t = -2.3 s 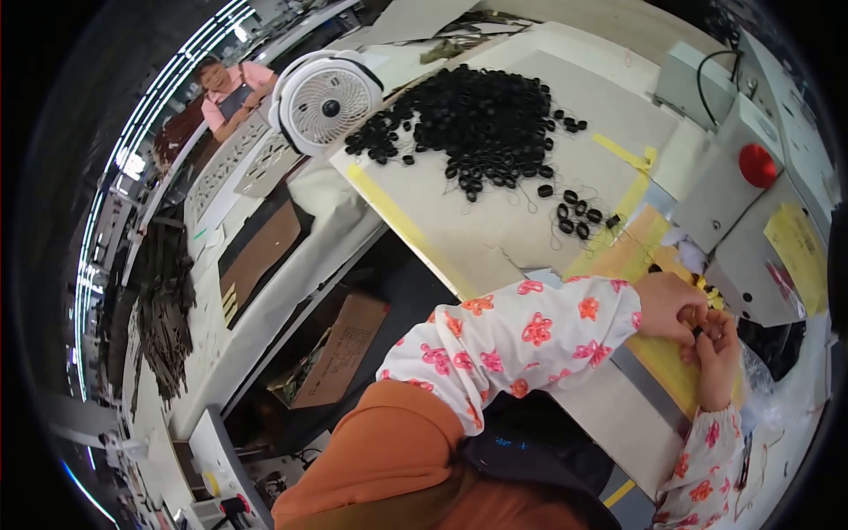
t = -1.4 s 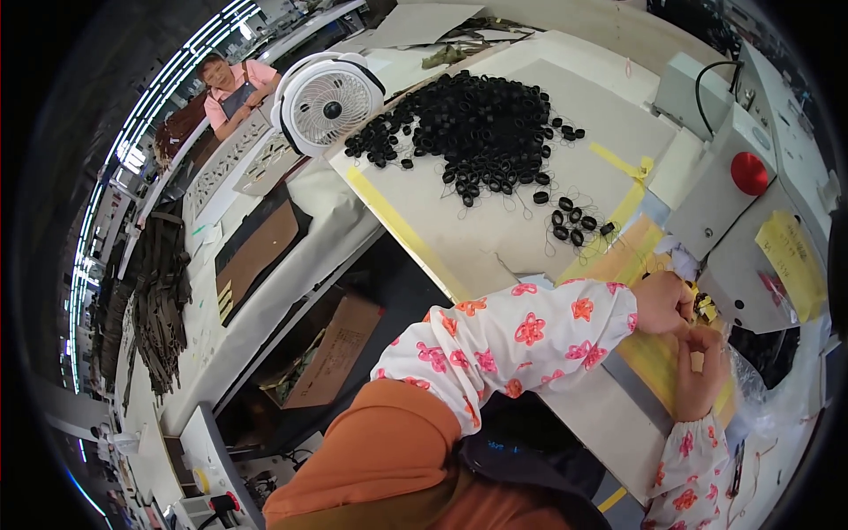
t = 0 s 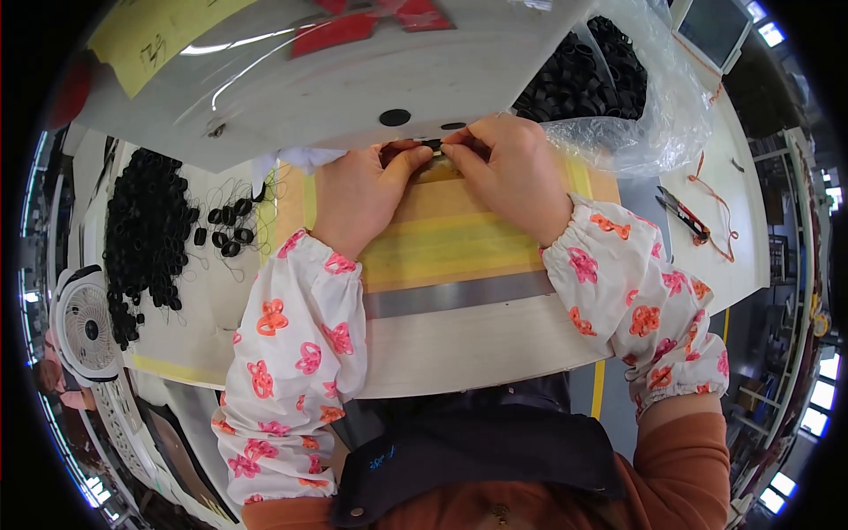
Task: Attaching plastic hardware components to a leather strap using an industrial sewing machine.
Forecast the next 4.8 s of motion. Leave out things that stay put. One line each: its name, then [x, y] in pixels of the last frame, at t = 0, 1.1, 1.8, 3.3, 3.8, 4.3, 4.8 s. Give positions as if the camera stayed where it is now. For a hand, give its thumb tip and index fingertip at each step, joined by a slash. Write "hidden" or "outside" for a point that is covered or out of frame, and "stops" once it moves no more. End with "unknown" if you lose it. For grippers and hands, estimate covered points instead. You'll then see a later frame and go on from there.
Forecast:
small black strap loop: [431, 146] [425, 140] hidden [280, 188] stops
small black strap loop: hidden hidden [458, 162] [431, 148] stops
left hand: [423, 153]/[411, 146] [429, 147]/[405, 156] [428, 206]/[438, 193] [422, 154]/[416, 152] [423, 154]/[404, 162] [422, 153]/[407, 158] [424, 152]/[399, 160]
right hand: [459, 143]/[464, 142] [451, 144]/[465, 142] [448, 165]/[463, 150] [451, 150]/[456, 140] [455, 146]/[463, 144] stops

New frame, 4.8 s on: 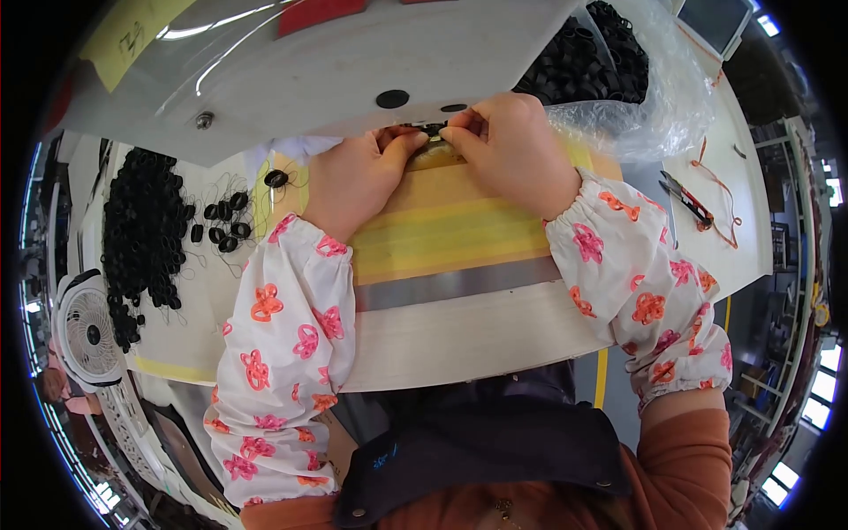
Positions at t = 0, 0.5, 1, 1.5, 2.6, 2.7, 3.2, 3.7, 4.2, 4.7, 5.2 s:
small black strap loop: [276, 179] [276, 179] [275, 178] [245, 204] stops
small black strap loop: [432, 131] [429, 131] [322, 175] stops
small black strap loop: hidden hidden hidden hidden [519, 98] [511, 96] [487, 124] [459, 157] [452, 176] [432, 168] [432, 154]
left hand: [421, 139]/[396, 148] [414, 135]/[398, 138] [287, 181]/[280, 203] [401, 154]/[390, 131] [354, 161]/[346, 140] [399, 162]/[379, 142] [442, 143]/[425, 143] [409, 161]/[418, 155] [444, 193]/[438, 157] [444, 183]/[428, 158] [439, 159]/[421, 162]
right hand: [454, 132]/[467, 129] [445, 131]/[458, 126] [466, 122]/[488, 124] [536, 77]/[541, 72] [541, 102]/[538, 91] [532, 98]/[527, 90] [546, 99]/[530, 84] [467, 164]/[463, 139] [457, 174]/[457, 157] [454, 181]/[460, 163] [450, 167]/[454, 151]

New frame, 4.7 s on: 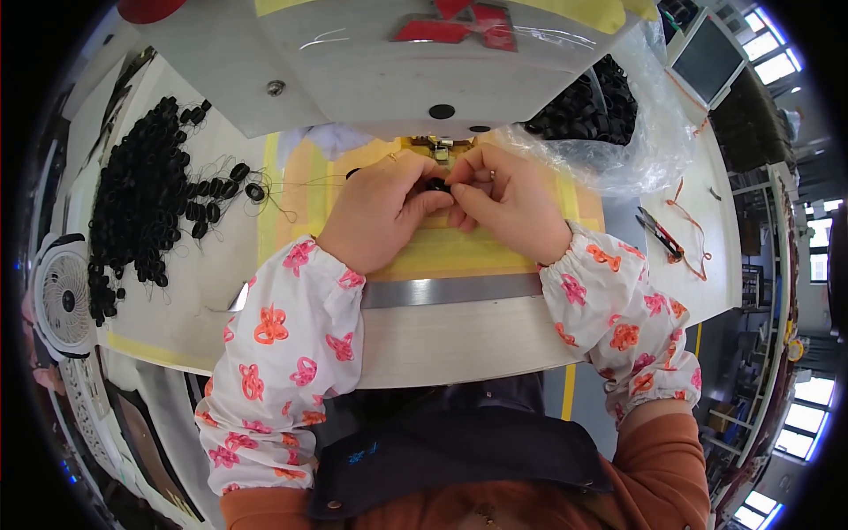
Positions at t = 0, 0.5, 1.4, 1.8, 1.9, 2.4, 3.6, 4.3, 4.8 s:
small black strap loop: [437, 185] [438, 173] [439, 152] [437, 152] [438, 153] [440, 154] [441, 148] hidden hidden
small black strap loop: hidden hidden hidden hidden hidden hidden hidden [449, 272] [440, 169]
left hand: [447, 200]/[434, 176] [445, 178]/[426, 179] [431, 159]/[417, 156] [425, 158]/[412, 156] [425, 157]/[411, 155] [429, 155]/[414, 158] [421, 171]/[412, 165] [458, 192]/[454, 192] [427, 183]/[430, 156]
right hand: [456, 200]/[463, 184] [454, 187]/[462, 172] [460, 155]/[462, 149] [457, 156]/[461, 148] [459, 157]/[464, 151] [465, 155]/[476, 153] [460, 159]/[475, 151] [454, 269]/[454, 254] [449, 174]/[459, 170]

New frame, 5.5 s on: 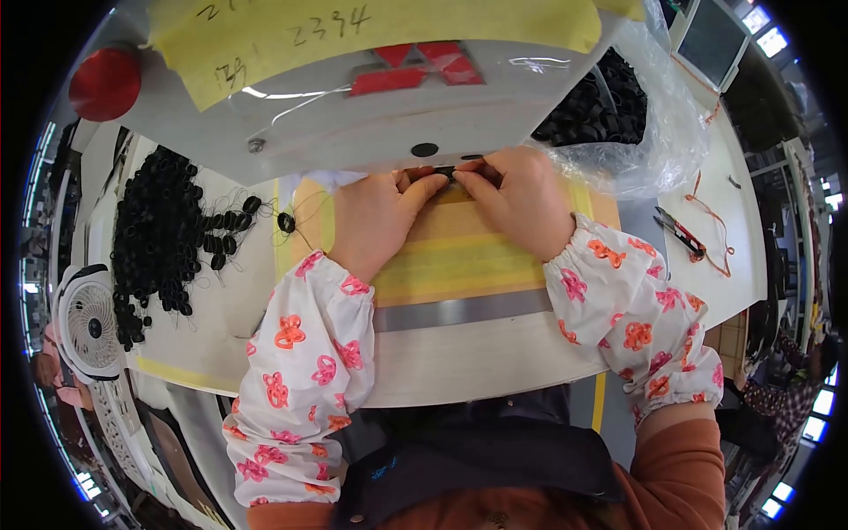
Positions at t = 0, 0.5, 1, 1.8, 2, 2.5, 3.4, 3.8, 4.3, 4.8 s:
small black strap loop: [444, 172] [448, 171] [444, 170] [412, 166] [426, 159] hidden hidden hidden hidden hidden
left hand: [439, 179]/[413, 196] [441, 172]/[411, 195] [431, 174]/[407, 192] [405, 172]/[391, 175] [417, 169]/[396, 181] [334, 170]/[338, 164] [421, 178]/[403, 174] [424, 172]/[408, 164] [436, 175]/[435, 164] [448, 161]/[441, 161]
right hand: [469, 175]/[477, 170] [468, 171]/[473, 165] [467, 171]/[474, 168] [443, 171]/[453, 164] [458, 169]/[461, 166] [479, 160]/[488, 159] [476, 169]/[487, 170] [495, 148]/[507, 147] [527, 119]/[526, 104] [528, 130]/[528, 117]

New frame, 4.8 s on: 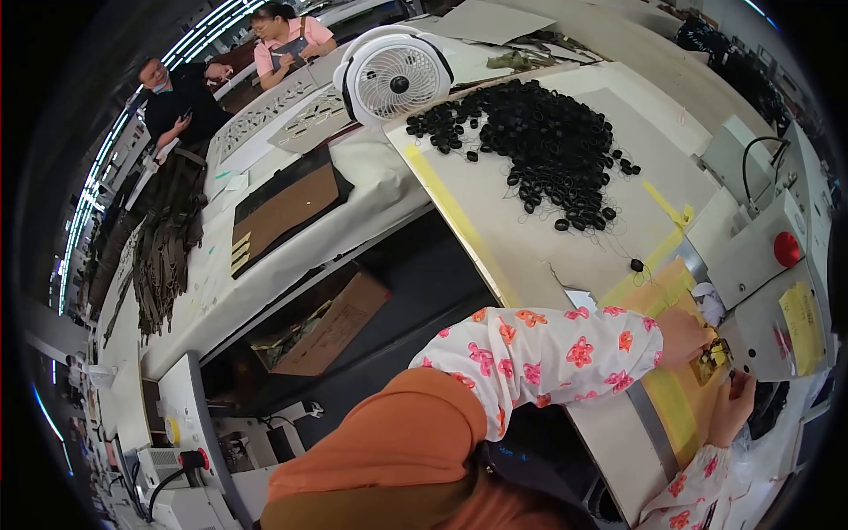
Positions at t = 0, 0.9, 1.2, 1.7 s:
small black strap loop: [733, 375] hidden hidden [694, 357]
left hand: [697, 349]/[694, 345] [690, 380]/[685, 372] [687, 366]/[682, 358] [688, 358]/[688, 345]
right hand: [727, 379]/[733, 374] [690, 384]/[704, 363] [687, 371]/[699, 362] [695, 368]/[702, 366]

